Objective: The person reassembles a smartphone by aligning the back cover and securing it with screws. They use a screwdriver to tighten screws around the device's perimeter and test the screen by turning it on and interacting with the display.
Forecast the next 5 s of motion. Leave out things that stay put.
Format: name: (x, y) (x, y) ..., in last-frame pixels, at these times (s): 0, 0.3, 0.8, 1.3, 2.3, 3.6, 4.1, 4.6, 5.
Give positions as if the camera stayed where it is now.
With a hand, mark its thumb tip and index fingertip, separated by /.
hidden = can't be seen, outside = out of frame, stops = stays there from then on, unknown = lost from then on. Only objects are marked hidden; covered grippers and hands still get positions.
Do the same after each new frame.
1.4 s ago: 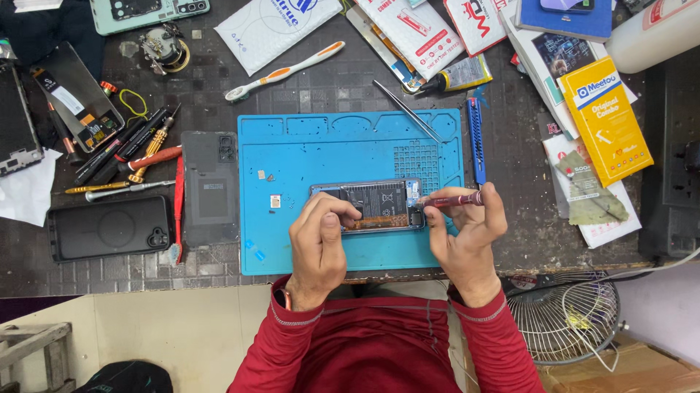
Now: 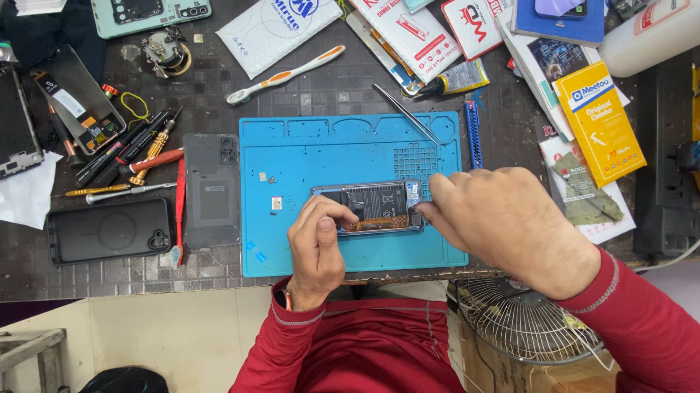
red precision screwdriver: hidden hidden (424, 199) (423, 199) (420, 198) (423, 204) (434, 190) (460, 240) (450, 248)
left hand: (327, 213)/(350, 218) (328, 214)/(352, 219) (331, 215)/(353, 220) (334, 214)/(350, 220) (360, 227)/(361, 234) (280, 178)/(268, 175) (281, 161)/(274, 167) (319, 211)/(346, 219) (346, 218)/(381, 221)
right hand: (421, 211)/(455, 202) (428, 204)/(469, 194) (420, 204)/(442, 182) (420, 201)/(462, 193) (427, 205)/(435, 185) (435, 209)/(437, 193) (426, 203)/(438, 172) (409, 234)/(521, 226) (403, 235)/(501, 243)

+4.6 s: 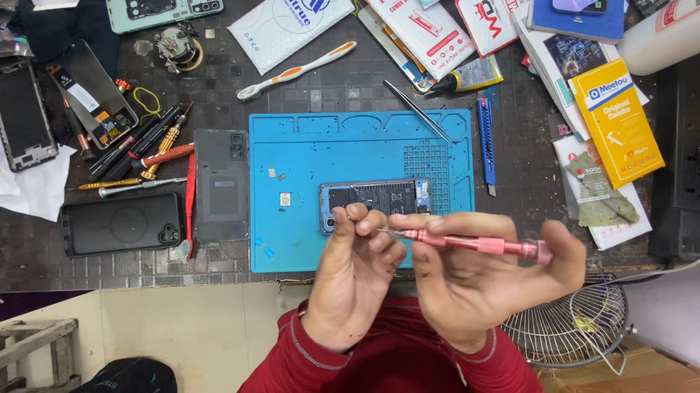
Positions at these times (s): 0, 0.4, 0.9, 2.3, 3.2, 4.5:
red precision screwdriver: (472, 243) (462, 251) (475, 252) (459, 207) (453, 195) (457, 206)
left hand: (329, 210)/(356, 219) (356, 217)/(391, 221) (333, 202)/(384, 229) (264, 193)/(305, 209) (257, 196)/(301, 209) (301, 160)/(300, 160)
right hand: (420, 236)/(536, 231) (414, 236)/(516, 247) (427, 237)/(547, 250) (463, 207)/(486, 192) (452, 199)/(471, 182) (441, 209)/(483, 206)

